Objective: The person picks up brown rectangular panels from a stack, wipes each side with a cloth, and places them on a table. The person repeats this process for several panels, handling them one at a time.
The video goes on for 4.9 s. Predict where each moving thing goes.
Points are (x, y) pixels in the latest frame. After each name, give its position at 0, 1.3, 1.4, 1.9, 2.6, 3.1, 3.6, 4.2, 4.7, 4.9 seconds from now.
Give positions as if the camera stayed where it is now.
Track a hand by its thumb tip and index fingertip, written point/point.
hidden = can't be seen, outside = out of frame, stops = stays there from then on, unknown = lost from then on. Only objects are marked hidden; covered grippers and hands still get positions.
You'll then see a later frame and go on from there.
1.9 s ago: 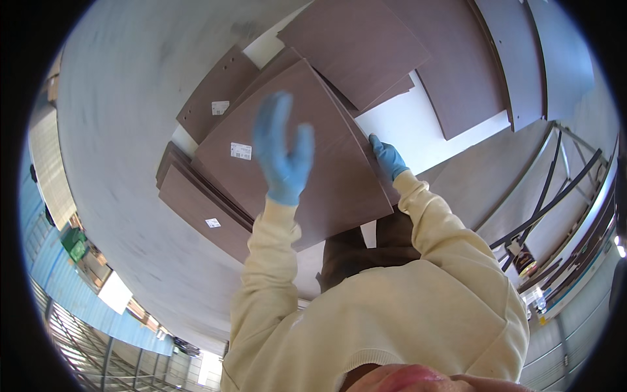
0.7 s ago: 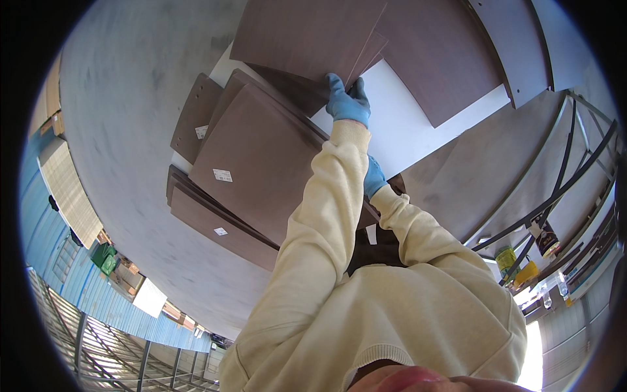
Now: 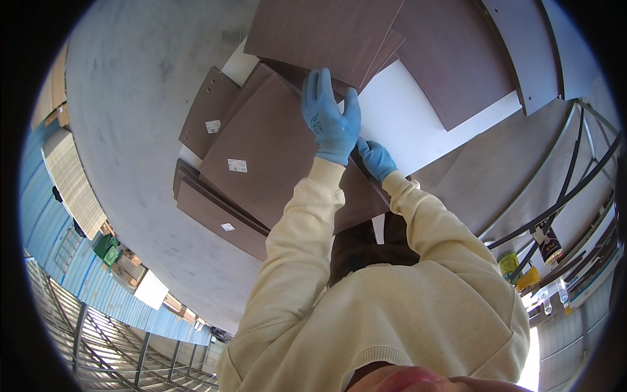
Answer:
wide brown panel with label: (269, 152) (282, 164) (283, 165) (284, 175) (294, 176) (307, 180) stops
left hand: (351, 90)/(330, 72) (301, 112)/(264, 107) (302, 112)/(264, 106) (305, 111)/(265, 106) (299, 167)/(266, 166) (312, 177)/(287, 175) (473, 154)/(461, 150) (522, 88)/(516, 89) (545, 64)/(525, 62) (549, 64)/(528, 65)
right hand: (358, 137)/(362, 150) (369, 48)/(389, 19) (371, 49)/(391, 22) (392, 104)/(408, 88) (378, 157)/(386, 146) (463, 202)/(461, 198) (523, 179)/(518, 178) (569, 125)/(564, 123) (577, 79)/(572, 81) (578, 69)/(568, 71)

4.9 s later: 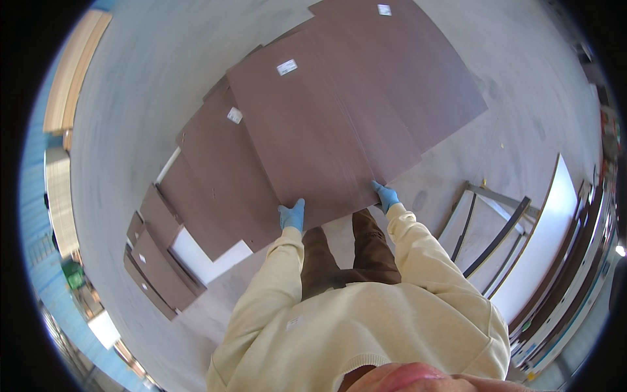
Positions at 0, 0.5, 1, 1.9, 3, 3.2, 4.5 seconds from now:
long rectangular brown panel with label: (309, 127) (312, 123) (265, 159) (167, 278) (168, 271) stops
notched brown panel with drilled holes: (225, 171) (225, 171) (225, 171) (225, 171) (225, 171) (255, 162) (243, 194)
left hand: (301, 199)/(284, 206) (302, 172)/(306, 182) (262, 207)/(275, 217) (185, 302)/(196, 306) (230, 261)/(233, 259) (262, 241)/(272, 243) (261, 269)/(266, 270)
right hand: (374, 177)/(373, 183) (405, 159)/(410, 170) (369, 186)/(379, 193) (203, 286)/(212, 282) (311, 229)/(323, 231) (340, 204)/(345, 210) (317, 245)/(323, 247)

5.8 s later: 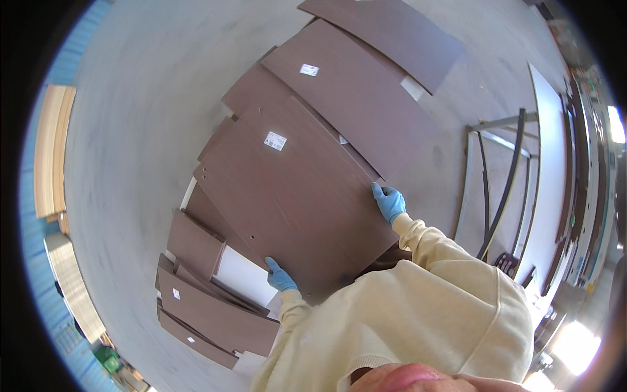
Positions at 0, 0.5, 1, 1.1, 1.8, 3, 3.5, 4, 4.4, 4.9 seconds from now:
notched brown panel with drilled holes: (294, 196) (375, 182) (468, 230) (475, 236) (472, 210) (466, 217) (501, 243) (504, 250) (510, 272) (505, 266)
pair of narrow brown panels: hidden (511, 314) (511, 314) (511, 314) (515, 312) (536, 280) (537, 271) (557, 168) stops
left hand: (267, 256)/(280, 264) (305, 211)/(303, 215) (447, 225)/(433, 224) (460, 226)/(446, 225) (484, 211)/(468, 210) (480, 227)/(461, 227) (494, 271)/(480, 269) (493, 288)/(484, 283) (497, 299)/(485, 304) (511, 184)/(504, 186)
right hand: (374, 184)/(378, 195) (441, 239)/(430, 245) (490, 287)/(480, 287) (495, 288)/(485, 288) (493, 319)/(508, 320) (530, 295)/(540, 288) (532, 292)/(540, 285) (539, 288)/(547, 287) (515, 303)/(521, 301) (520, 301)/(526, 301)

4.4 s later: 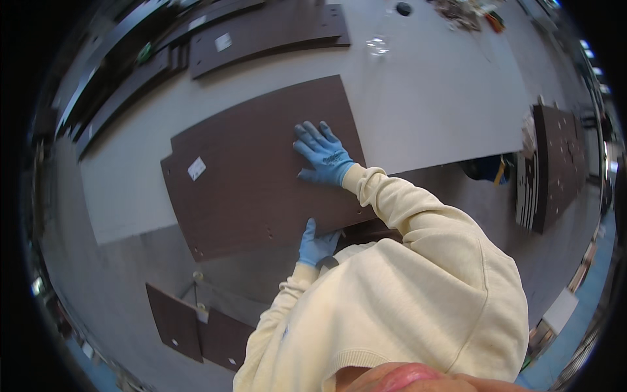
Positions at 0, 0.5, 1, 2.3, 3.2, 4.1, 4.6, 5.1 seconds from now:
notched brown panel with drilled holes: (266, 169) (260, 174) (275, 161) (268, 169) (256, 173) (264, 171) (278, 166) (281, 167)
beige wiping cloth: (528, 134) (528, 134) (476, 140) (385, 79) (240, 176) (333, 174) (283, 185) (288, 156)
left hand: (304, 217)/(322, 213) (186, 242)/(193, 236) (195, 235)/(199, 230) (206, 236)/(210, 235) (206, 234)/(213, 231) (204, 236)/(211, 230) (204, 236)/(208, 231) (203, 240)/(206, 237)
right hand: (300, 173)/(296, 141) (290, 179)/(288, 150) (420, 154)/(446, 147) (300, 85)/(318, 70) (190, 214)/(179, 207) (274, 207)/(275, 194) (255, 210)/(247, 198) (263, 176)/(258, 160)

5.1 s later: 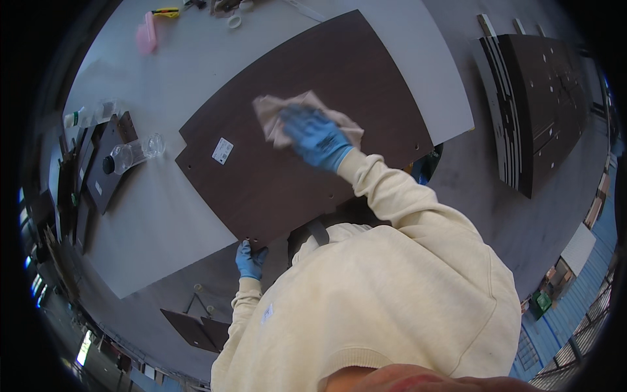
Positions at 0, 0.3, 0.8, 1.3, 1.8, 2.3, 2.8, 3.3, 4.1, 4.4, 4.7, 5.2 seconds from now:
notched brown panel with drilled holes: (304, 132) (296, 133) (294, 132) (280, 147) (291, 138) (302, 130) (284, 158) (289, 162) (289, 161) (290, 155) (289, 155) (289, 163)
beige wiping cloth: (304, 121) (361, 57) (207, 135) (216, 197) (407, 129) (230, 133) (343, 110) (357, 6) (395, 78) (479, 112) (366, 34) (439, 30)
left hand: (245, 241)/(246, 237) (247, 241)/(248, 237) (252, 236)/(253, 230) (235, 240)/(251, 224) (246, 233)/(251, 224) (244, 238)/(246, 230) (231, 258)/(236, 250) (226, 257)/(232, 255) (214, 238)/(222, 240) (213, 236)/(217, 239) (211, 237)/(217, 241) (209, 244)/(207, 246)
right hand: (300, 142)/(289, 126) (338, 60)/(342, 41) (199, 154)/(189, 138) (213, 206)/(204, 200) (403, 127)/(413, 117) (228, 149)/(216, 139) (343, 130)/(331, 115) (360, 14)/(353, 4) (405, 86)/(402, 71) (485, 100)/(492, 96) (347, 40)/(340, 29) (447, 25)/(452, 22)

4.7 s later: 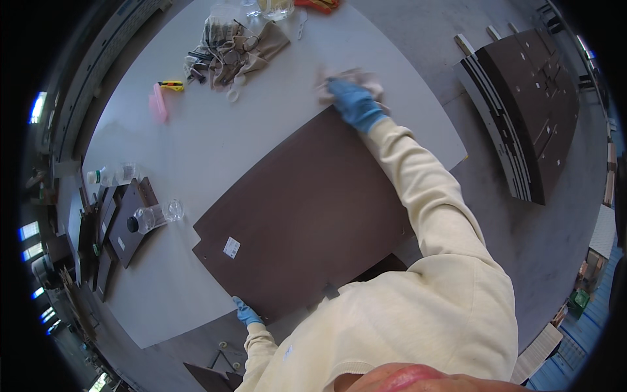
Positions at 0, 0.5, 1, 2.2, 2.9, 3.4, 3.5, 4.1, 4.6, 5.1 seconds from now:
notched brown panel with drilled holes: (302, 214) (303, 221) (295, 212) (275, 168) (312, 216) (328, 238) (329, 234) (313, 220) (299, 224) (299, 231)
beige wiping cloth: (351, 90) (421, 65) (414, 98) (414, 98) (414, 98) (414, 98) (414, 98) (408, 87) (284, 177) (256, 193)
left hand: (234, 296)/(240, 298) (232, 302)/(231, 303) (230, 284)/(234, 279) (165, 301)/(169, 271) (180, 273)/(177, 255) (221, 319)/(228, 310) (229, 316)/(234, 309) (251, 301)/(252, 297) (257, 295)/(260, 291) (258, 295)/(259, 291)
right hand: (335, 99)/(327, 89) (427, 58)/(432, 52) (380, 174)/(391, 155) (430, 116)/(406, 122) (411, 129)/(385, 125) (411, 151)/(397, 152) (422, 147)/(417, 144) (394, 90)/(400, 75) (273, 192)/(266, 174) (251, 204)/(247, 197)

